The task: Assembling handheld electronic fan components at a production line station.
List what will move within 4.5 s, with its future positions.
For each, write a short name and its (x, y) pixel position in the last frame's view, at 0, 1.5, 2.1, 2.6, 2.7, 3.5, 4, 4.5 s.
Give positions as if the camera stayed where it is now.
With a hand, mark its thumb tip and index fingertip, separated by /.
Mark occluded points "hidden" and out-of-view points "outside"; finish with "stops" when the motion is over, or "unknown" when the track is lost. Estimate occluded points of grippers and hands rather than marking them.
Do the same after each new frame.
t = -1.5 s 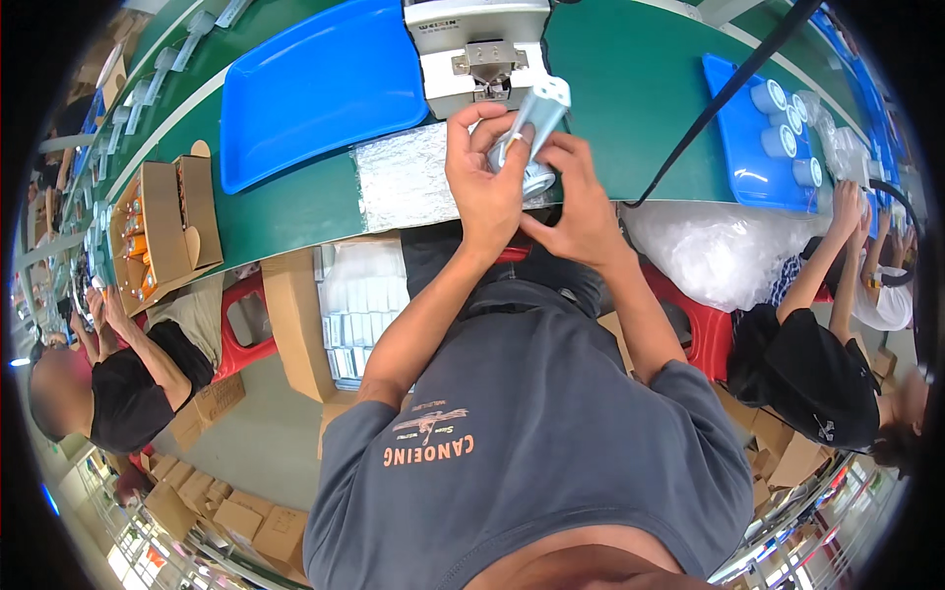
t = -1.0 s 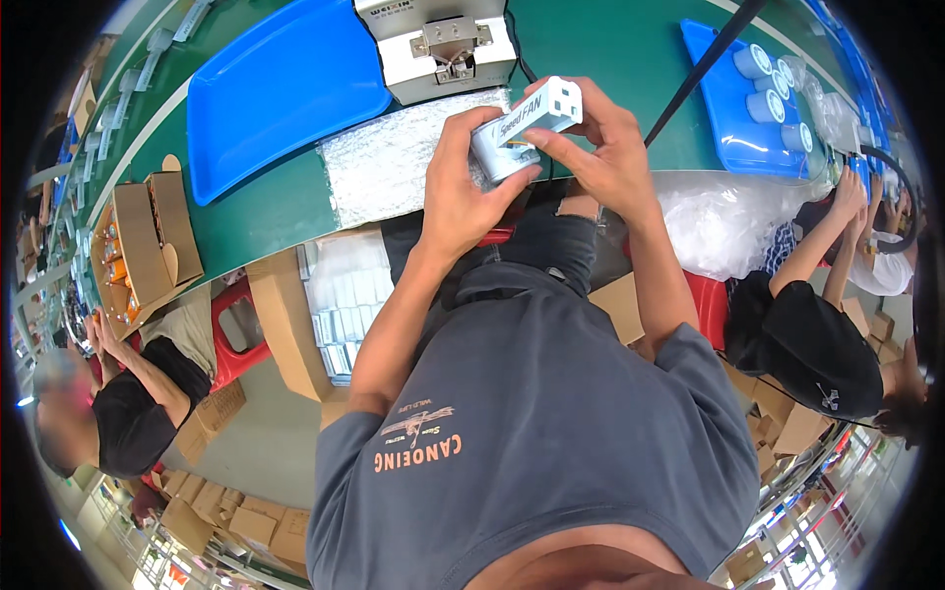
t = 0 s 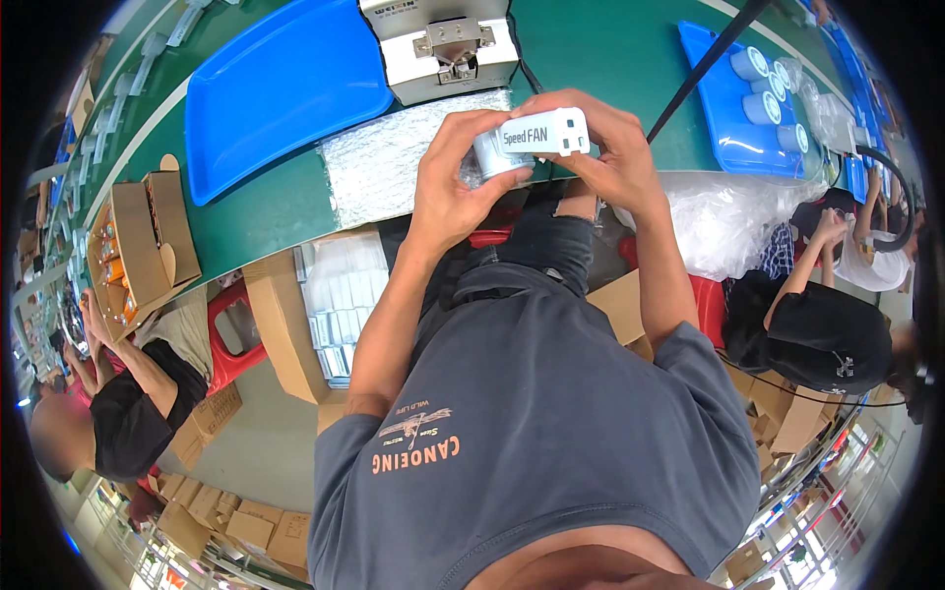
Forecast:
light blue handheld fan: (527, 140) (431, 146) (583, 261) (712, 69) outside outside outside hidden
light blue fan handle: hidden hidden hidden hidden hidden (319, 339) (363, 149) (304, 132)
round light blue fan head: (762, 109) hidden hidden hidden hidden hidden (754, 99) (718, 268)
light blue fan handle: hidden hidden hidden hidden hidden (343, 343) (377, 167) (366, 139)
left hand: (523, 175)/(508, 119) (462, 183)/(436, 142) (526, 267)/(528, 247) (359, 339)/(327, 339) (350, 333)/(321, 331) (340, 349)/(341, 315) (339, 184)/(368, 129) (339, 134)/(297, 119)
right hand: (545, 145)/(530, 108) (503, 141)/(496, 134) (627, 189)/(626, 197) (748, 61)/(738, 56) outside outside (753, 81)/(787, 102) (723, 314)/(717, 203)

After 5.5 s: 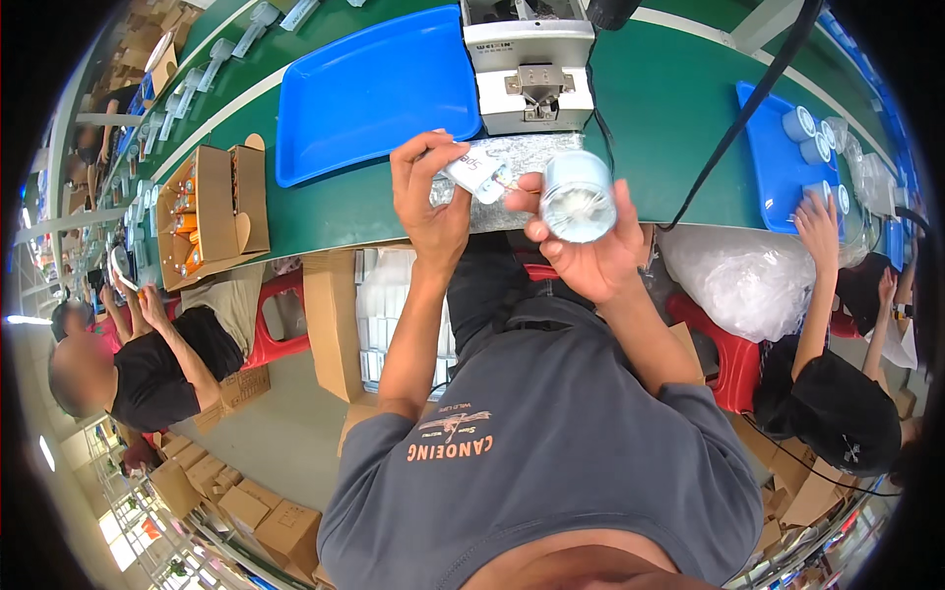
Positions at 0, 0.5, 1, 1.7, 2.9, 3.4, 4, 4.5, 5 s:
light blue fan handle: (475, 173) (529, 131) (539, 121) (612, 168) (575, 140) (569, 151) (665, 279) (798, 121) outside
round light blue fan head: (577, 198) (562, 223) (563, 183) (573, 207) (565, 194) (552, 194) (594, 303) (770, 155) outside
light blue fan handle: (448, 163) (448, 163) (448, 163) (448, 163) (448, 163) (448, 163) (448, 163) (455, 172) (480, 248)
left hand: (471, 170)/(462, 147) (496, 156)/(458, 111) (557, 166)/(537, 114) (590, 227)/(581, 161) (580, 205)/(557, 161) (576, 203)/(551, 163) (621, 291)/(629, 280) (456, 198)/(442, 164) (471, 269)/(472, 229)
right hand: (630, 174)/(524, 168) (577, 253)/(544, 167) (558, 204)/(576, 138) (608, 189)/(611, 150) (608, 200)/(615, 175) (565, 193)/(578, 181) (704, 306)/(680, 234) (805, 89)/(792, 103) outside

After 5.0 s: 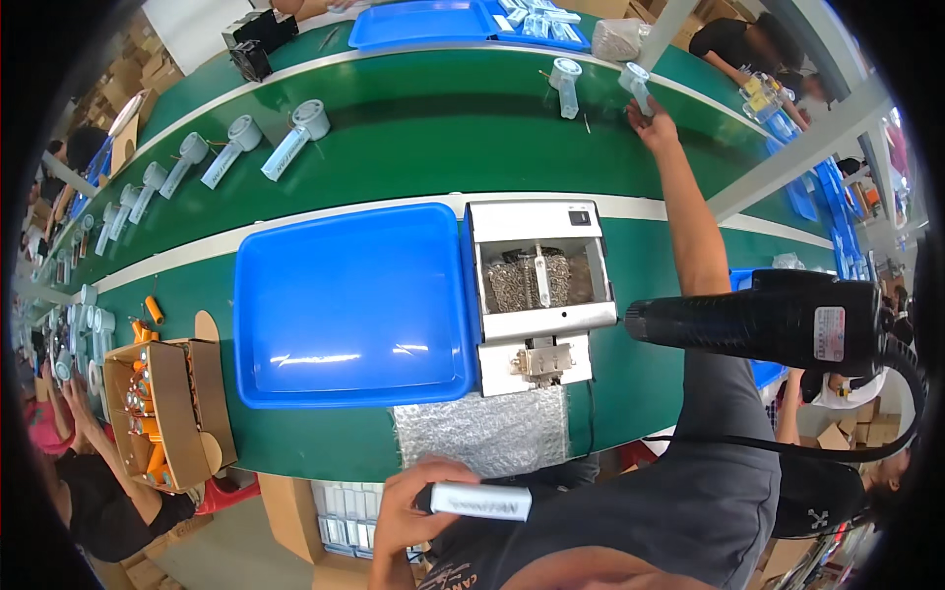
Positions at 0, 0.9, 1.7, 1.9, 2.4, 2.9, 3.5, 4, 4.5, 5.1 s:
light blue fan handle: (480, 501) (471, 438) (512, 426) (506, 425) (501, 415) (564, 417) (596, 395) (580, 411) (582, 393) (636, 472)
round light blue fan head: hidden (766, 348) (627, 494) (606, 472) (564, 439) (575, 451) (556, 432) (552, 431) (557, 432) (583, 510)
left hand: (464, 506)/(466, 478) (497, 465)/(474, 404) (507, 441)/(521, 413) (501, 435)/(514, 409) (488, 412)/(491, 396) (565, 413)/(576, 394) (565, 439)/(554, 392) (561, 439)/(558, 388) (568, 426)/(552, 386) (590, 510)/(598, 469)
right hand: (645, 94)/(637, 95) (750, 334)/(778, 332) (617, 511)/(626, 464) (604, 478)/(599, 453) (568, 448)/(563, 428) (565, 450)/(598, 428) (578, 417)/(587, 381) (575, 421)/(581, 394) (572, 436)/(589, 422) (648, 475)/(651, 434)

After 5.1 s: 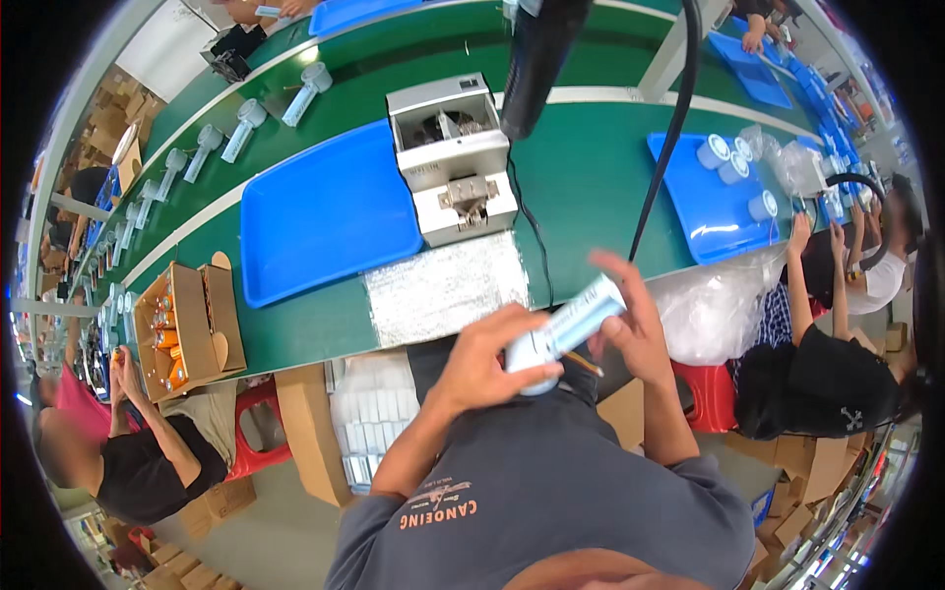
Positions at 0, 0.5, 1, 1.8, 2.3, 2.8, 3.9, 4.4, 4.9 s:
light blue fan handle: (583, 314) (628, 360) (646, 331) (597, 84) (569, 21) hidden hidden hidden hidden
round light blue fan head: (533, 361) (598, 373) (635, 379) (667, 165) (548, 4) hidden hidden hidden hidden
light blue fan handle: hidden hidden hidden hidden hidden (359, 417) (352, 284) (446, 267) (447, 279)
round light blue fan head: hidden hidden hidden hidden hidden (719, 157) (606, 203) (581, 376) (547, 334)
light blue fan handle: hidden hidden hidden hidden hidden (378, 423) (429, 290) stops
round light blue fan head: hidden hidden hidden hidden hidden (701, 144) (582, 235) stops
left hand: (551, 371)/(547, 322) (585, 399)/(596, 394) (351, 383)/(348, 382) (417, 246)/(398, 227) (391, 380)/(379, 360) (377, 423)/(365, 397) (377, 273)/(350, 245) (435, 253)/(461, 248) (435, 264)/(464, 259)
right hand: (598, 316)/(592, 274) (641, 334)/(620, 324) (653, 310)/(641, 305) (667, 111)/(660, 113) (575, 22)/(568, 24) (588, 59)/(587, 57) (594, 252)/(590, 202) (617, 406)/(584, 326) (574, 339)/(533, 285)

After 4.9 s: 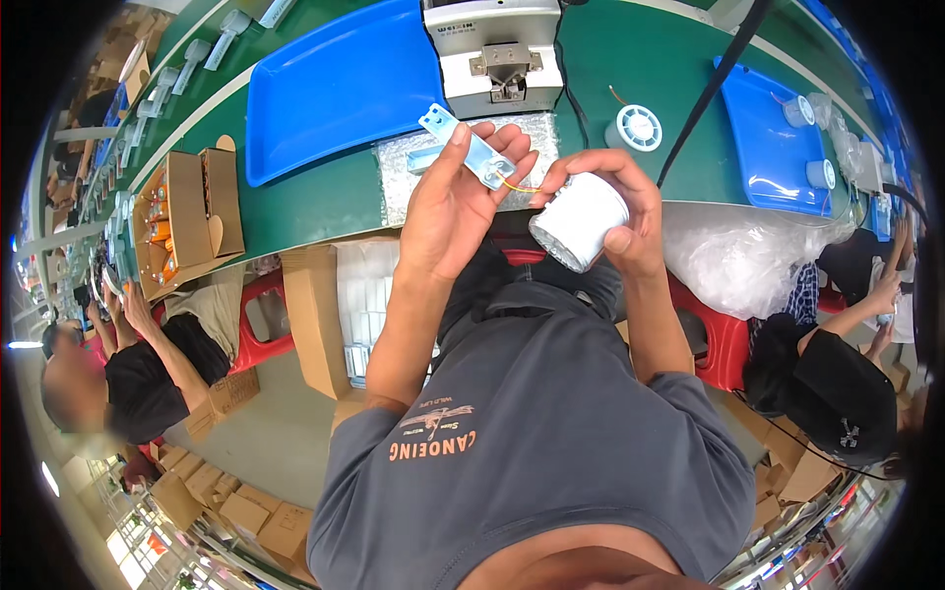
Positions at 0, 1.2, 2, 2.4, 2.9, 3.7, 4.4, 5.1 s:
light blue fan handle: (467, 146) (497, 135) (589, 127) (587, 131) (568, 120) (597, 114) (658, 264) outside
round light blue fan head: (579, 221) (554, 164) (552, 151) (552, 149) (553, 161) (581, 167) (607, 298) outside
left hand: (453, 127)/(490, 128) (527, 158)/(492, 112) (566, 174)/(555, 113) (566, 176)/(560, 118) (573, 173)/(554, 127) (596, 177)/(564, 134) (570, 284)/(586, 269) (443, 332)/(414, 325)
right hand: (610, 237)/(569, 164) (536, 193)/(569, 111) (575, 151)/(586, 105) (581, 147)/(589, 101) (591, 143)/(604, 101) (619, 170)/(615, 148) (686, 235)/(676, 240) outside

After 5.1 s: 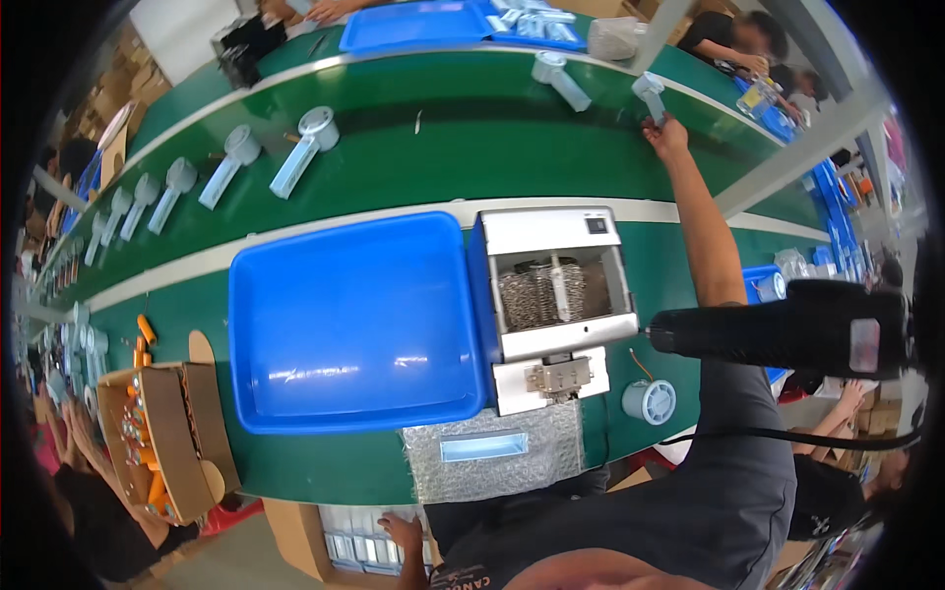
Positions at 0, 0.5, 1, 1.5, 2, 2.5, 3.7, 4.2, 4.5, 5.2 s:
round light blue fan head: (650, 401) (650, 401) (650, 401) (653, 389) (673, 376) (643, 527) (580, 528) (559, 516) (553, 513) (572, 532)
light blue fan handle: hidden hidden hidden hidden (305, 544) (398, 287) (473, 432) (472, 432) (479, 436) (504, 487)
pair of light blue fan handles: hidden hidden hidden hidden (318, 572) (389, 325) (413, 452) stops
left hand: (417, 514)/(385, 507) (375, 517)/(357, 515) (370, 530)/(334, 525) (359, 524)/(331, 522) (340, 579)/(301, 528) (413, 332)/(384, 285) (490, 457)/(441, 413) (506, 458)/(445, 411) (514, 460)/(482, 407) (562, 501)/(507, 458)
right hand: (670, 112)/(663, 113) (697, 225)/(690, 208) (683, 370)/(678, 325) (689, 366)/(689, 321) (682, 376)/(699, 342) (639, 539)/(655, 471) (569, 555)/(579, 498) (550, 541)/(558, 485) (548, 538)/(551, 483) (561, 541)/(569, 488)

